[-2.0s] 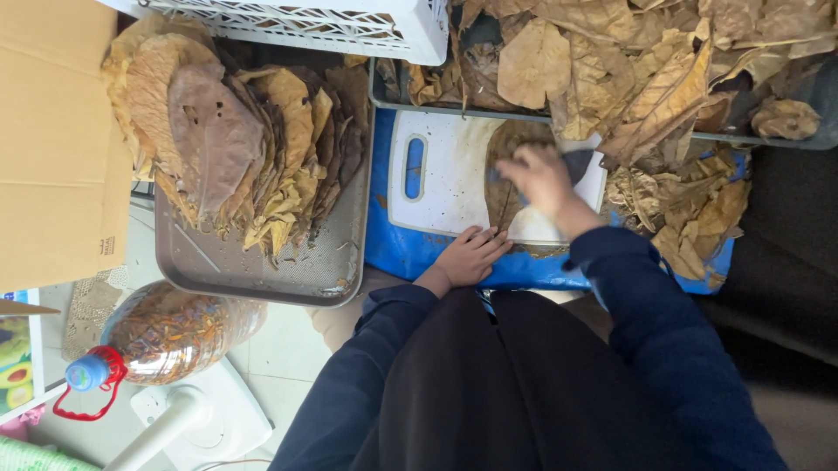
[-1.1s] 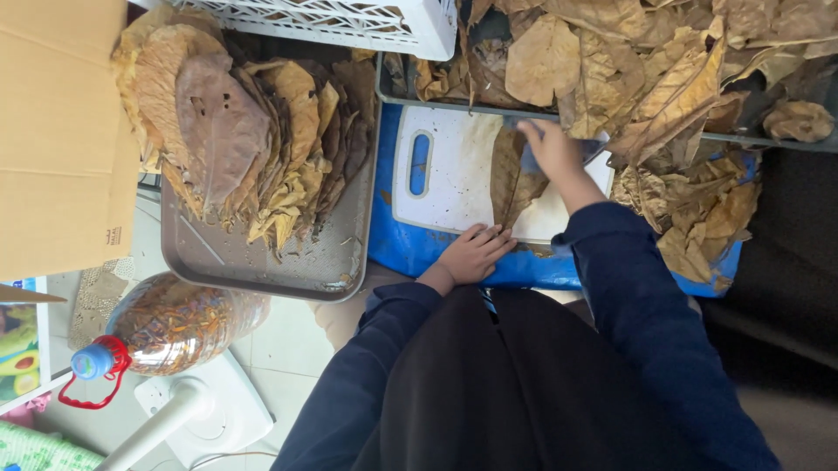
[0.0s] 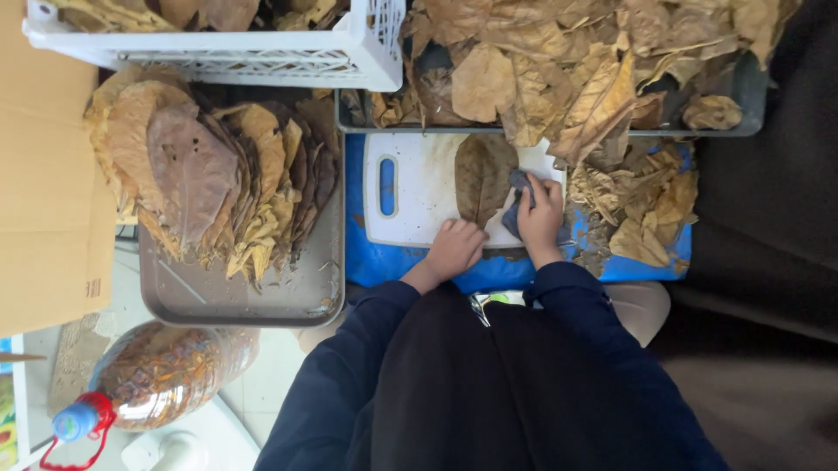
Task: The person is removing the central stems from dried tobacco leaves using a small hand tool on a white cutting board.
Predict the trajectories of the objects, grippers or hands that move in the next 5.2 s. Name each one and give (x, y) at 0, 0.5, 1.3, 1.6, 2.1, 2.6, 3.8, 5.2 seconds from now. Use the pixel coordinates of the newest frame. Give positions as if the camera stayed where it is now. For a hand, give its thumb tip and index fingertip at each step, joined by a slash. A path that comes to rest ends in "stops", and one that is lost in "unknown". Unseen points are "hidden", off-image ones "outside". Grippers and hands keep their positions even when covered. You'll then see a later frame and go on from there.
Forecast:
small blue-grey cloth: (517, 203) (521, 210) (515, 223) (521, 190) (504, 210) (500, 206) (493, 199) (505, 199)
oval brown tobacco leaf: (483, 177) (473, 173) (476, 184) (468, 190) (469, 181) (465, 179) (474, 178) (471, 183)
left hand: (483, 244)/(483, 236) (476, 210)/(478, 206) (466, 255)/(469, 241) (473, 271)/(474, 251) (472, 267)/(473, 245) (468, 264)/(471, 241) (466, 266)/(477, 243) (443, 206)/(460, 198)
right hand: (525, 188)/(527, 173) (531, 194)/(532, 181) (500, 204)/(502, 192) (474, 171)/(491, 169) (457, 209)/(471, 200) (461, 220)/(455, 213) (460, 216)/(453, 203) (513, 179)/(512, 165)

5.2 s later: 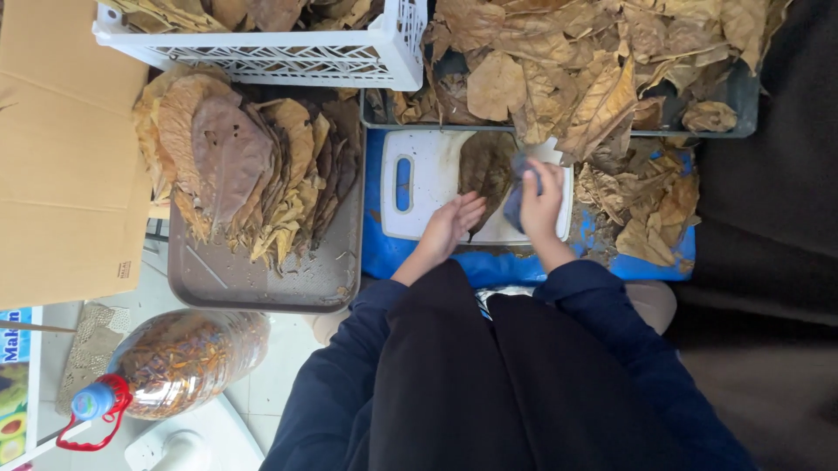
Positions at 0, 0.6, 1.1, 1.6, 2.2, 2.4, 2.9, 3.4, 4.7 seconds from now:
small blue-grey cloth: (519, 192) (512, 196) (516, 181) (525, 183) (492, 161) (491, 166) (499, 156) (511, 193) (515, 163)
left hand: (459, 197)/(475, 192) (479, 245)/(473, 236) (484, 265)/(474, 232) (483, 261)/(474, 228) stops
right hand: (526, 173)/(526, 159) (510, 177)/(508, 168) (498, 162)/(500, 153) (503, 168)/(516, 164) (472, 152)/(483, 155) (470, 161)/(473, 156) (482, 126)/(490, 105) (488, 201)/(480, 183) (495, 150)/(507, 165)

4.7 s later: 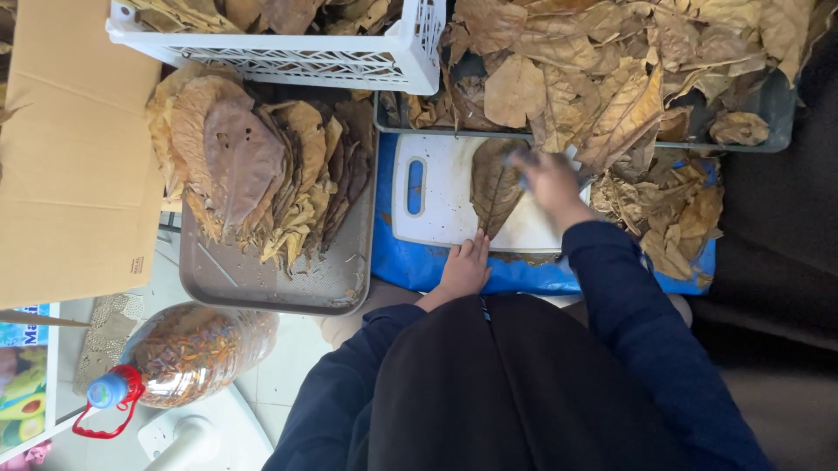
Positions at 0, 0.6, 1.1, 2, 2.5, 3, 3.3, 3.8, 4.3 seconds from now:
small blue-grey cloth: (532, 170) (527, 164) (523, 187) (504, 167) (519, 157) (532, 170) (527, 219) (548, 190) (539, 219)
oval brown tobacco leaf: (496, 183) (500, 187) (500, 186) (494, 188) (500, 186) (497, 184) (500, 180) (500, 187) (471, 185)
left hand: (490, 268)/(488, 236) (494, 269)/(491, 238) (492, 268)/(489, 237) (490, 267)/(488, 235) (491, 269)/(489, 237) (491, 265)/(487, 235) (491, 263)/(488, 234) (477, 204)/(472, 196) (457, 205)/(451, 202)
right hand: (512, 157)/(524, 171) (523, 158)/(499, 147) (478, 182)/(497, 174) (492, 168)/(485, 154) (516, 130)/(519, 102) (524, 166)/(515, 154) (504, 219)/(494, 212) (556, 184)/(551, 168) (546, 213)/(542, 198)

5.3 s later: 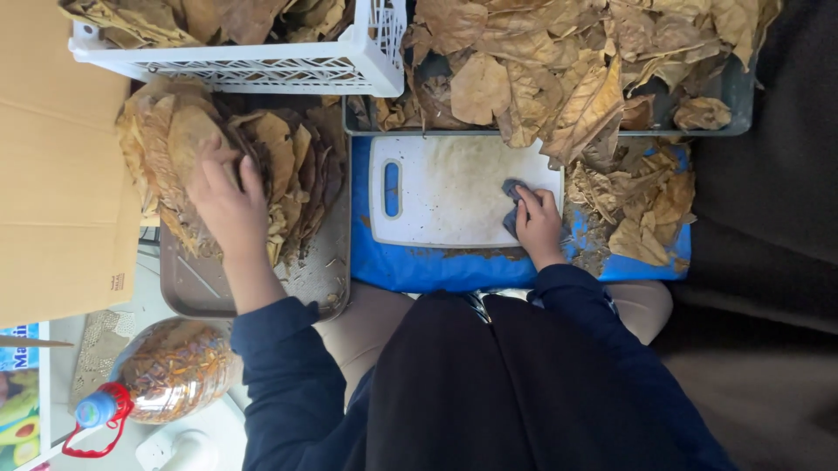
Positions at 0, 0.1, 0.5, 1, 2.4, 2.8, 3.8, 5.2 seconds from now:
small blue-grey cloth: (515, 205) (515, 205) (516, 203) (517, 206) (497, 179) (498, 170) (498, 172) (489, 205)
oval brown tobacco leaf: (199, 150) (202, 176) stops
narrow torn tobacco leaf: hidden hidden hidden (492, 44) (469, 185) (469, 190) stops
left hand: (251, 157)/(236, 159) (294, 143)/(285, 134) (493, 65)/(507, 38) (469, 81)/(454, 53) (481, 267)/(476, 232) (482, 269)/(477, 234) (480, 273)/(475, 235) (477, 275)/(476, 238)
right hand: (523, 200)/(515, 186) (522, 199)/(515, 184) (523, 205)/(519, 189) (524, 206)/(520, 190) (479, 167)/(489, 165) (481, 166)/(478, 160) (475, 171)/(486, 170) (469, 208)/(474, 193)

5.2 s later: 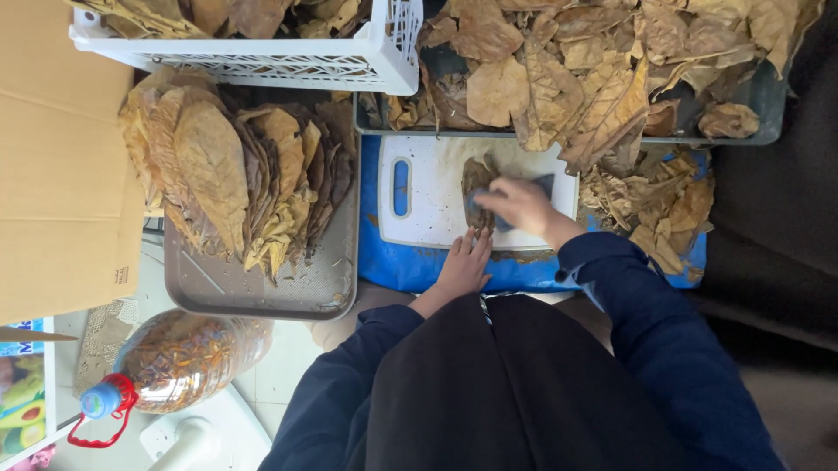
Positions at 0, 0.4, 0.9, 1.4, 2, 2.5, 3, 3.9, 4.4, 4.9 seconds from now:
small blue-grey cloth: (504, 204) (510, 172) (512, 161) (514, 175) (537, 203) (543, 202) (517, 212) (514, 166) (513, 166) (508, 176)
narrow torn tobacco leaf: (481, 190) (485, 192) (489, 191) (485, 190) (495, 180) (495, 185) (497, 178) (489, 184) stops
left hand: (489, 274)/(489, 236) (490, 275)/(491, 238) (491, 273)/(492, 236) (491, 266)/(491, 235) (488, 215)/(488, 213) (458, 206)/(453, 195) (497, 263)/(490, 227) stops
right hand: (484, 206)/(490, 190) (491, 169)/(489, 163) (509, 159)/(502, 151) (488, 166)/(502, 171) (542, 192)/(541, 179) (549, 190)/(551, 176) (494, 206)/(493, 203) (489, 165)/(487, 155) (499, 154)/(493, 146) (491, 161)/(485, 156)

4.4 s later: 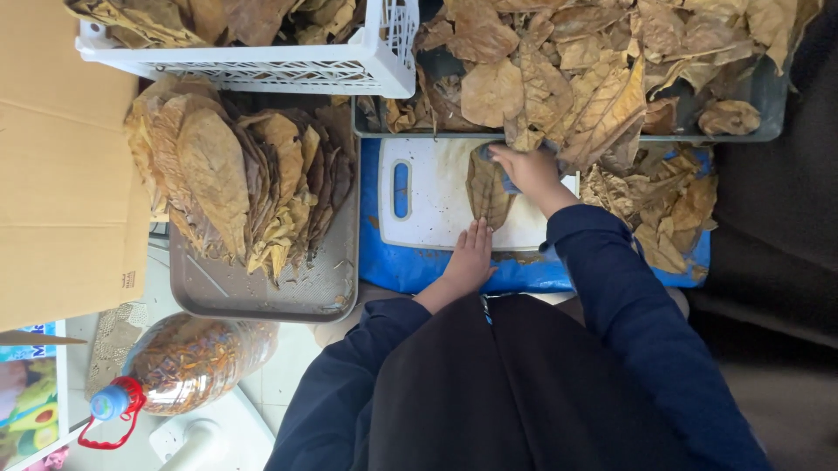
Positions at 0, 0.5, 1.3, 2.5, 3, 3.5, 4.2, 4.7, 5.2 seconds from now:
small blue-grey cloth: (511, 169) (506, 178) (531, 205) (534, 204) (535, 206) (538, 203) (518, 195) (513, 188) (517, 185)
narrow torn tobacco leaf: (490, 187) (489, 192) (467, 207) (219, 195) stops
small round tobacco leaf: (482, 35) (482, 35) (482, 35) (488, 31) outside (493, 205) (489, 189) (492, 195) (495, 193)
left hand: (494, 269)/(488, 228) (495, 268)/(488, 231) (436, 216)/(431, 204) (472, 80)/(465, 70) (492, 1)/outside (486, 212)/(473, 184) (490, 252)/(495, 226) stops
right hand: (497, 157)/(491, 149) (489, 165)/(483, 159) (533, 195)/(533, 182) (539, 197)/(538, 184) (541, 199)/(539, 187) (542, 193)/(543, 181) (500, 174)/(501, 168) (491, 174)/(491, 168) (497, 173)/(497, 165)

